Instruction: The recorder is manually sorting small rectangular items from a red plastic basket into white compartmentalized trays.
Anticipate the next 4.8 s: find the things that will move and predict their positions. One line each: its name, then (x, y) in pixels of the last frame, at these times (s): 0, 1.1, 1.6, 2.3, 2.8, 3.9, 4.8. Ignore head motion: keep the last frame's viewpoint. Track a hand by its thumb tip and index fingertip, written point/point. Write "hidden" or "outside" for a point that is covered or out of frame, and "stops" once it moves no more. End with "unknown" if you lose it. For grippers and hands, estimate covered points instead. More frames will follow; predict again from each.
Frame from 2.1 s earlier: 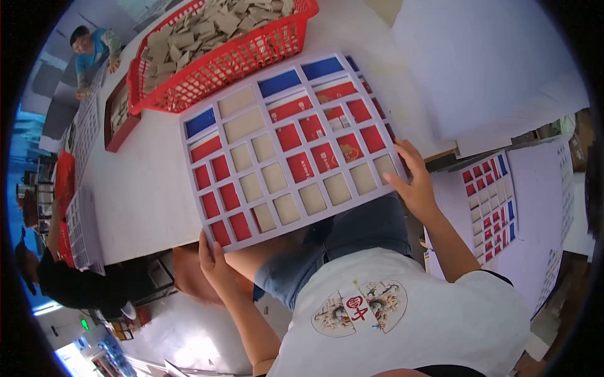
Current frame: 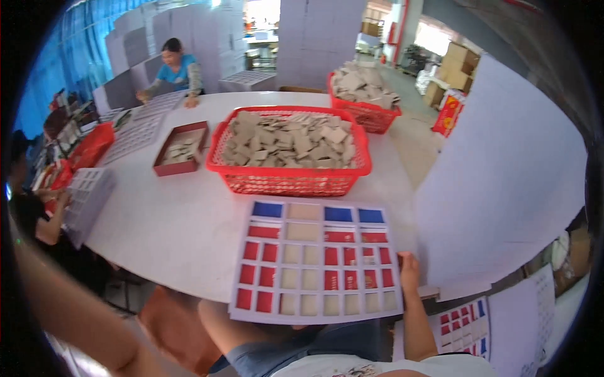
white compartment tray: (87, 196) (87, 196) (87, 196) (157, 239) (210, 268) (320, 261) (320, 261)
handful of grey cardboard pieces: hidden hidden hidden hidden hidden (334, 128) (318, 104)
right hand: (407, 253)/(398, 255) (409, 250)/(401, 253) (406, 252)/(400, 256) (403, 226)/(392, 227) (264, 277)/(274, 253) (335, 140)/(336, 127) (328, 110)/(328, 89)

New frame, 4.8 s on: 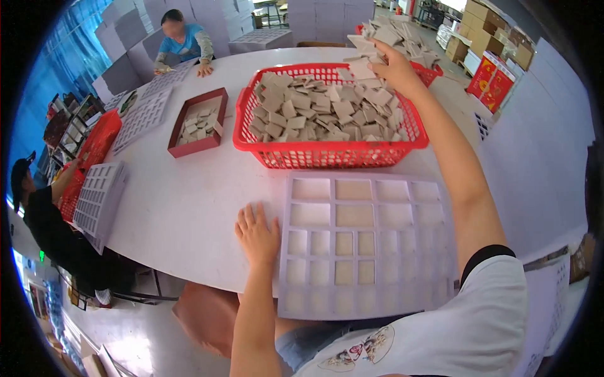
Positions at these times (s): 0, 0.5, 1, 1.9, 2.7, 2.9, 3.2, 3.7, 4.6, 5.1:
handful of grey cardboard pieces: (364, 58) (356, 185) (349, 230) (359, 219) stops
grey cardboard piece: hidden hidden hidden (327, 224) (342, 300) (343, 300) (345, 300) (342, 301) stops
grey cardboard piece: hidden hidden hidden hidden hidden hidden (368, 244) (386, 297) stops
grey cardboard piece: hidden hidden hidden hidden hidden hidden hidden (382, 240) (410, 296) (406, 298)
grey cardboard piece: hidden hidden hidden hidden hidden hidden hidden hidden (361, 224) (428, 262)
left hand: (273, 220)/(257, 205) (257, 218)/(249, 207) (332, 235)/(332, 217) (321, 223)/(319, 215) (334, 295)/(338, 286) (335, 297)/(337, 290) (337, 301)/(338, 293) (370, 248)/(375, 227) (401, 293)/(407, 282) (371, 260)/(375, 239)
right hand: (371, 65)/(369, 39) (368, 197)/(364, 174) (354, 244)/(355, 237) (372, 276)/(367, 272) (369, 297)/(368, 283) (367, 254)/(369, 236) (368, 246)/(367, 234) (387, 289)/(389, 285) (371, 226)/(369, 211) (433, 257)/(432, 253)

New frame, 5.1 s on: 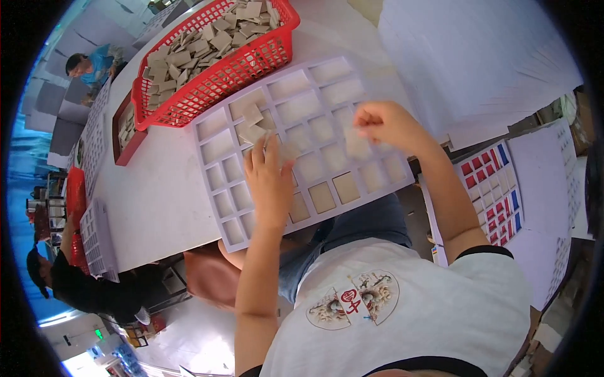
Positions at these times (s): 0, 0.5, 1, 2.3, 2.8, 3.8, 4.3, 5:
handful of grey cardboard pieces: (253, 125) (253, 125) (253, 125) (266, 125) (227, 136) (182, 190) (183, 189) (206, 161)
handful of grey cardboard pieces: hidden hidden hidden hidden hidden (249, 4) (245, 7) (206, 137)
grey cardboard piece: (357, 142) (369, 178) hidden hidden (370, 180) stops
grey cardboard piece: (288, 152) (329, 146) (397, 172) stops
left hand: (288, 162)/(277, 140) (322, 152)/(321, 132) (389, 171)/(392, 153) (266, 128)/(257, 118) (230, 143)/(215, 131) (188, 193)/(179, 190) (188, 191)/(178, 189) (204, 168)/(201, 149)
right hand: (361, 135)/(357, 131) (380, 178)/(378, 176) (420, 150)/(416, 140) (352, 195)/(343, 186) (372, 136)/(384, 104) (253, 10)/(248, 8) (252, 17)/(245, 16) (210, 127)/(200, 122)

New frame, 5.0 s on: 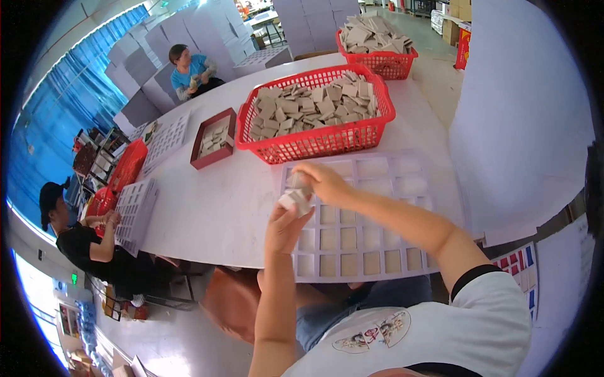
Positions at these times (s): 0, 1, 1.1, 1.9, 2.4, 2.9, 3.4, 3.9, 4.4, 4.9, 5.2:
white compartment tray: (361, 217) (357, 218) (353, 221) (301, 254) stops
white compartment tray: (134, 207) (134, 207) (134, 207) (134, 207) (211, 236) (350, 223) (371, 224) stops
handful of grey cardboard pieces: (299, 184) (281, 237) (279, 238) (189, 272) (236, 303) (300, 263) (354, 238) stops
grey cardboard piece: hidden hidden hidden hidden hidden hidden hidden (354, 247) (358, 268) stops
grey cardboard piece: hidden hidden hidden hidden hidden hidden hidden (361, 237) (375, 261) (371, 265) (371, 265)
left hand: (289, 207)/(290, 191) (287, 240)/(284, 227) (288, 242)/(284, 229) (188, 270)/(189, 269) (245, 306)/(242, 292) (307, 266)/(297, 247) (347, 242)/(343, 225) (345, 254)/(342, 238) (354, 278)/(353, 265) (360, 297)/(358, 272) (344, 290)/(348, 271)
right hand: (305, 178)/(298, 170) (433, 197)/(432, 185) (431, 194)/(429, 182) (282, 212)/(278, 203) (238, 238)/(241, 229) (437, 194)/(429, 180) (391, 228)/(387, 210) (366, 241)/(362, 232) (383, 258)/(381, 255) (385, 292)/(381, 264) (372, 292)/(368, 269)

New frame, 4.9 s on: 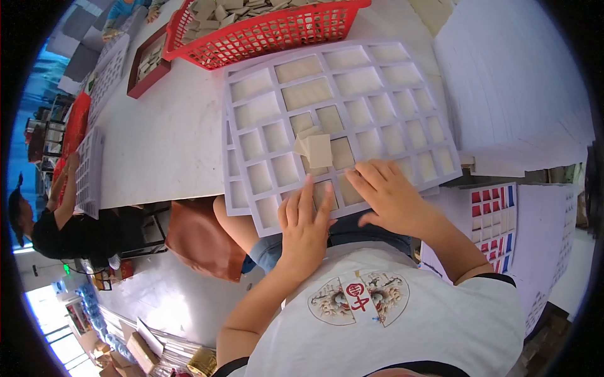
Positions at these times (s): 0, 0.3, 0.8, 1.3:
grey cardboard piece: hidden hidden (314, 147) (370, 145)
left hand: (331, 221)/(326, 191) (310, 214)/(313, 190) (296, 160)/(301, 129) (327, 164)/(325, 147)
right hand: (361, 216)/(355, 181) (345, 215)/(338, 187) (322, 148)/(314, 131) (383, 144)/(372, 130)

